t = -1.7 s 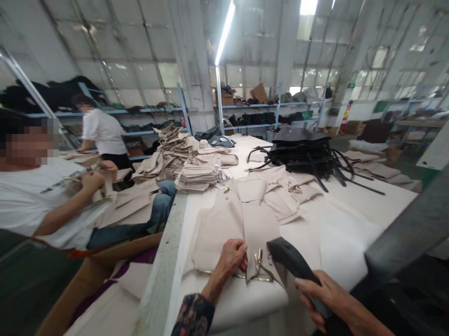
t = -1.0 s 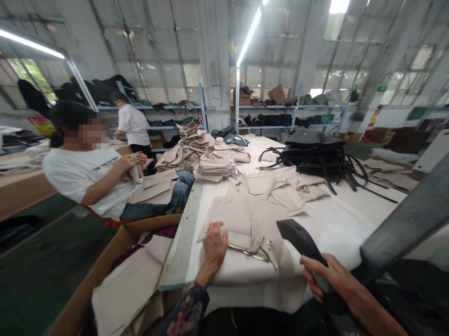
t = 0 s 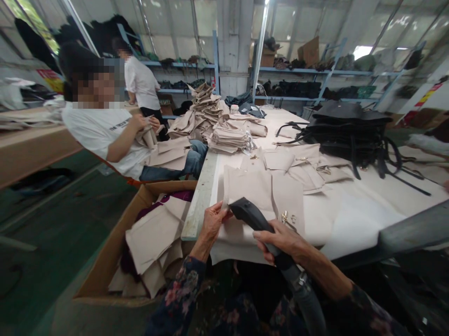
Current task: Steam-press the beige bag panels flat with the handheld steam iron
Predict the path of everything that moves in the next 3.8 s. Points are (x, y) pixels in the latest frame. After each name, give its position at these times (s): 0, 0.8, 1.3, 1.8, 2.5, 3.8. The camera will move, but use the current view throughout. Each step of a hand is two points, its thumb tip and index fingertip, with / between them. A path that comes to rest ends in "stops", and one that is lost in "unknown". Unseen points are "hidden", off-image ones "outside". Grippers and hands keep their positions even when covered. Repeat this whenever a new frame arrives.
black handheld steam iron with hose: (257, 221) (249, 215) (264, 230) (251, 227) (289, 239) (315, 225)
left hand: (232, 207)/(233, 202) (232, 207)/(234, 205) (230, 209)/(233, 207) (232, 210)/(238, 209) (235, 201)/(232, 203) (232, 219)/(229, 211)
right hand: (251, 235)/(261, 243) (242, 223)/(250, 232) (261, 247)/(270, 252) (248, 244)/(248, 239) (285, 256)/(295, 268) (305, 233)/(313, 249)

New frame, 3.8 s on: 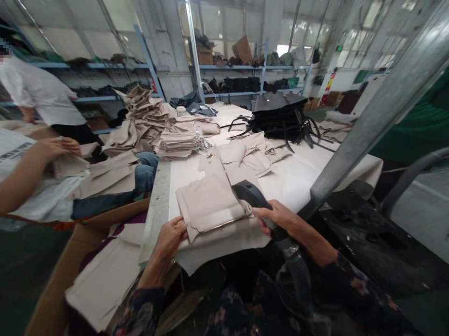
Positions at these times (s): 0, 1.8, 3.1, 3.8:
black handheld steam iron with hose: (257, 201) hidden (230, 232) (229, 224)
beige bag panel with gold zipper: (214, 199) (186, 221) (208, 267) (215, 269)
left hand: (191, 222)/(190, 216) (184, 202)/(185, 194) (208, 235)/(207, 221) (213, 234)/(210, 221)

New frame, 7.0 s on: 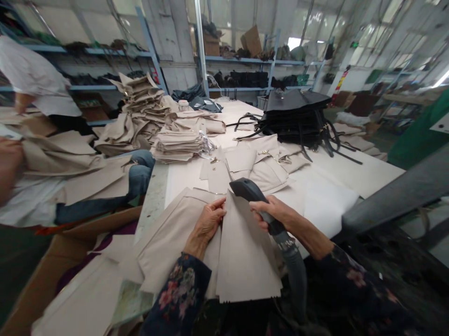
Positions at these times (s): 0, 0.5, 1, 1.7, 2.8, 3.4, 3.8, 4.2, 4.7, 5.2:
black handheld steam iron with hose: (255, 198) (266, 203) (330, 320) (277, 300) (325, 317) (289, 272) (291, 266) (290, 251) (260, 215) (287, 210)
beige bag panel with gold zipper: (214, 245) (208, 240) (207, 237) (204, 238) (204, 253) (202, 232) (187, 246) (191, 244) (186, 232) (194, 236)
left hand: (229, 212)/(232, 198) (231, 211)/(233, 204) (230, 233)/(230, 217) (212, 257)/(213, 239) (203, 281)/(206, 281) (192, 249)/(190, 237) (170, 248)/(174, 251) (191, 236)/(192, 234) (211, 227)/(212, 225) (176, 197)/(174, 194)
right hand: (248, 204)/(254, 213) (256, 212)/(263, 218) outside outside outside (297, 316)/(314, 326) (296, 296)/(312, 312) (291, 271)/(304, 285) (258, 227)/(263, 234) (288, 227)/(292, 235)

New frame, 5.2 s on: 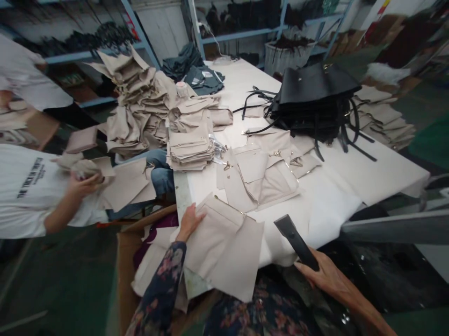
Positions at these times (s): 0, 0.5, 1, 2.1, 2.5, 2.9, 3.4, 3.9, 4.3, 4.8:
black handheld steam iron with hose: (297, 244) (308, 253) (295, 256) (269, 226) (261, 239) (268, 239) (263, 249) (277, 239) (263, 246) (261, 241)
beige bag panel with gold zipper: (223, 245) (201, 175) (223, 221) (222, 216) (221, 220) (221, 226) (227, 227) stops
left hand: (203, 215)/(200, 209) (197, 187)/(204, 173) (242, 250)/(247, 240) (229, 228)/(229, 220) (232, 231)/(233, 229) (235, 243)/(240, 236) (240, 255)/(245, 246) stops
right hand: (298, 263)/(299, 263) (306, 275)/(309, 277) (297, 280)/(299, 280) (270, 246)/(277, 248) (264, 261)/(268, 260) (270, 261)/(276, 263) (267, 271)/(274, 273) (277, 257)/(286, 265) (265, 264)/(274, 268) (266, 257)/(273, 262)

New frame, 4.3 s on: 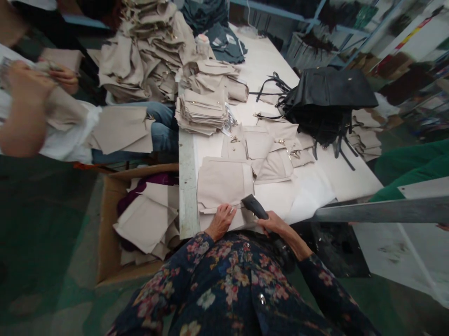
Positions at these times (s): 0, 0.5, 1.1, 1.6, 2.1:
black handheld steam iron with hose: (255, 208) (255, 204) (272, 186) (267, 185) (264, 183)
beige bag panel with gold zipper: (224, 190) (224, 190) (229, 191) (227, 188) (241, 190)
left hand: (230, 216)/(237, 210) (229, 215)/(236, 209) (234, 165)/(237, 158) (236, 167)/(237, 163) (248, 171)/(249, 174)
right hand: (254, 221)/(261, 225) (256, 216)/(262, 220) (270, 199)/(275, 202) (267, 199)/(271, 200) (263, 197)/(266, 200)

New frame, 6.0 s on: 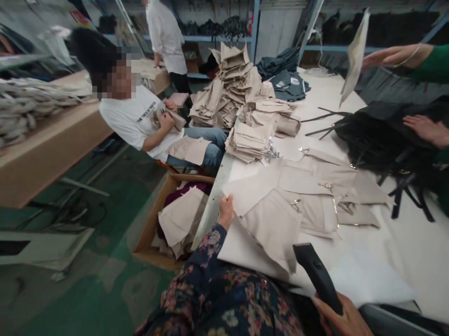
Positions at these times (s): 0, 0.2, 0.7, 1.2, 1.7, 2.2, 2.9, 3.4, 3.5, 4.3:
black handheld steam iron with hose: (318, 278) (296, 271) (250, 233) (251, 228) (250, 227) (244, 227) (267, 230) (260, 218) (260, 213) (326, 262)
beige bag panel with gold zipper: (261, 213) (255, 219) (254, 212) (259, 216) (256, 216) (255, 220) (253, 232) (253, 241) (253, 244) (247, 221)
left hand: (237, 191)/(235, 196) (231, 211)/(229, 210) (234, 222)/(233, 215) (235, 226)/(235, 219) (232, 220)/(233, 214) (226, 226)/(229, 213) (237, 213)/(236, 212) (250, 220)/(253, 209) (250, 222)/(252, 211) (230, 198)/(232, 196)
right hand: (311, 295)/(322, 316) (290, 291)/(299, 303) (248, 251)/(256, 255) (245, 242)/(253, 249) (245, 241)/(253, 248) (241, 245)/(250, 251) (263, 244)/(269, 256) (254, 230)/(260, 239) (253, 225)/(259, 235) (315, 272)/(316, 291)

